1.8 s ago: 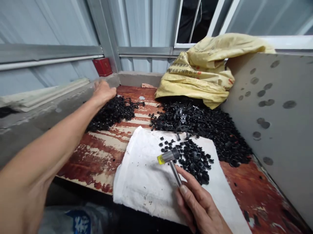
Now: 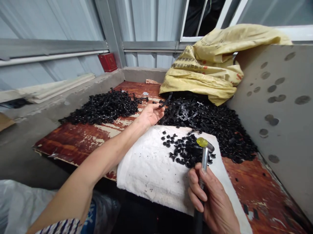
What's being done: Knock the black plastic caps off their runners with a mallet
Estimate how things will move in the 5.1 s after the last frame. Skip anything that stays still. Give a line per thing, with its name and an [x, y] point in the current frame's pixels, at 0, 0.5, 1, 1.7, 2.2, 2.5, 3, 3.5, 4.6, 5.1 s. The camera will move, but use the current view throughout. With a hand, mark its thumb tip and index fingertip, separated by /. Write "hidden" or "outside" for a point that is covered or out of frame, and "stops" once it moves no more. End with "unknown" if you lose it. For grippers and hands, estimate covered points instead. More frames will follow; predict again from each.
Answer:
yellow and black tipped mallet: [202, 178] [204, 178] [207, 189] [211, 188] [204, 186] [195, 190] [194, 188] [201, 185] stops
black plastic runner: [162, 105] [170, 107] [191, 169] [177, 169] [169, 169] [168, 170] [168, 165] [154, 151] stops
left hand: [161, 106]/[162, 105] [175, 104]/[175, 104] [177, 191]/[186, 200] [186, 176]/[186, 177] [175, 154]/[172, 161] [175, 153]/[172, 163] [173, 150]/[169, 162] [161, 143]/[160, 149] stops
right hand: [198, 168]/[195, 168] [200, 166]/[197, 168] [220, 172]/[204, 172] [198, 172]/[206, 179] [192, 173]/[192, 167] [182, 182]/[179, 182] [182, 179]/[180, 183] [190, 175]/[190, 177] [191, 174]/[191, 178] [191, 175]/[192, 176]

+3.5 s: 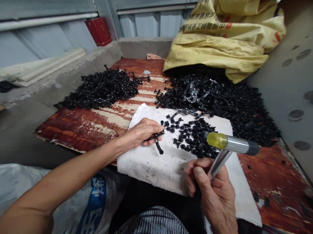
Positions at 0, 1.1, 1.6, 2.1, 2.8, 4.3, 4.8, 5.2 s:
yellow and black tipped mallet: [211, 176] [212, 175] [212, 176] [211, 175] [209, 168] hidden [179, 137] [176, 131]
black plastic runner: [156, 136] [157, 137] [157, 136] [157, 136] [157, 135] [153, 143] [153, 144] [155, 130]
left hand: [164, 128]/[162, 134] [166, 128]/[163, 135] [166, 128]/[163, 134] [165, 127]/[163, 134] [165, 128]/[162, 135] [163, 136]/[158, 143] [164, 137]/[160, 134] [165, 129]/[163, 130]
right hand: [197, 164]/[197, 167] [199, 163]/[198, 167] [198, 165]/[200, 165] [199, 165]/[199, 166] [206, 163]/[195, 159] unknown

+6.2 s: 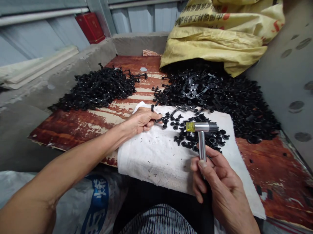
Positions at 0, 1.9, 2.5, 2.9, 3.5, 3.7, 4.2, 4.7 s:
yellow and black tipped mallet: [203, 159] [185, 132] [209, 148] [217, 167] [216, 166] [216, 166] [215, 166] [208, 150]
black plastic runner: [156, 117] [156, 118] [156, 121] [163, 128] stops
left hand: [162, 117]/[158, 118] [160, 118]/[157, 118] [162, 120]/[161, 123] [168, 126]/[166, 131] [166, 124]/[165, 129] [166, 124]/[165, 129] [166, 125]/[163, 130] [167, 126]/[162, 128]
right hand: [199, 157]/[197, 150] [188, 129]/[179, 115] [204, 144]/[202, 122] [219, 164]/[216, 144] [218, 163]/[215, 143] [217, 162]/[214, 142] [217, 164]/[213, 143] [203, 147]/[196, 124]

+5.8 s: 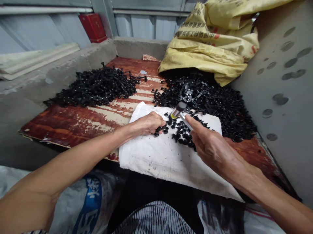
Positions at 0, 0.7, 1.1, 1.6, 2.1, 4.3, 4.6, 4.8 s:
yellow and black tipped mallet: [194, 133] [196, 141] [191, 145] [214, 157] [214, 157] [224, 141] [219, 157] [221, 157]
black plastic runner: [161, 127] [168, 133] [171, 134] [168, 133] [170, 133] [142, 86] hidden hidden
left hand: [166, 124]/[161, 127] [159, 126]/[155, 136] [172, 135]/[167, 145] [172, 130]/[164, 136] [172, 130]/[165, 136] [149, 89]/[143, 92] [162, 92]/[160, 90] [174, 109]/[175, 109]
right hand: [191, 134]/[185, 121] [185, 135]/[187, 140] [182, 142]/[182, 147] [206, 151]/[204, 151] [206, 151]/[203, 151] [224, 136]/[218, 118] [224, 149]/[218, 137] [224, 149]/[220, 136]

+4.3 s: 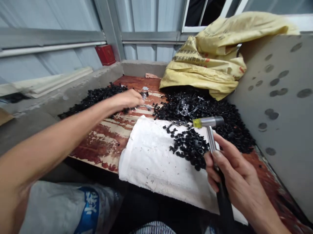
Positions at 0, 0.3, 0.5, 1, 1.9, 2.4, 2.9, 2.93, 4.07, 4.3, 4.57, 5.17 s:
yellow and black tipped mallet: [214, 155] [212, 171] [214, 171] [219, 172] [219, 175] [219, 176] [223, 173] [221, 172] [221, 172] [220, 172] [219, 171] [195, 148]
black plastic runner: hidden hidden hidden hidden [193, 174] [197, 183] [161, 134] [161, 133] [159, 131] stops
left hand: [149, 106]/[144, 108] [160, 108]/[159, 106] [172, 123]/[174, 123] [180, 118]/[180, 117] [186, 179]/[181, 178] [202, 183]/[198, 185] [163, 128]/[161, 134] [162, 128]/[161, 133] [161, 126]/[160, 129] [161, 126]/[159, 130] stops
right hand: [212, 150]/[210, 133] [215, 163]/[212, 150] [216, 163]/[214, 150] [220, 165]/[220, 152] [205, 164]/[209, 170] [206, 167]/[204, 168] [211, 164]/[210, 164] [210, 164]/[209, 164] [209, 164]/[208, 165] [210, 165]/[209, 165] [209, 163]/[207, 162] [191, 151]/[187, 133]

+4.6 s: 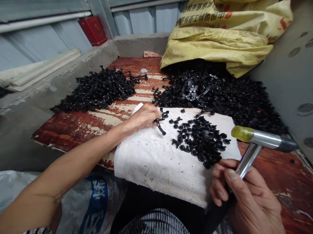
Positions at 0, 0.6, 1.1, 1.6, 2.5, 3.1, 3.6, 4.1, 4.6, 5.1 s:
yellow and black tipped mallet: [239, 177] [204, 145] [188, 119] [185, 121] [184, 123] [211, 163] [216, 172] [215, 172] [207, 170] [208, 170]
left hand: [160, 115]/[157, 120] [159, 115]/[156, 119] [159, 116]/[154, 120] [159, 117]/[154, 121] [163, 117]/[165, 119] [164, 118]/[160, 118] [164, 118]/[160, 118] [166, 118]/[162, 118] stops
right hand: [225, 165]/[221, 162] [199, 148]/[193, 124] [188, 125]/[177, 102] [186, 122]/[176, 106] [170, 117]/[175, 121] [201, 162]/[197, 155] [207, 170]/[201, 161] [206, 169]/[199, 160] [203, 170]/[195, 162] [206, 170]/[197, 162]

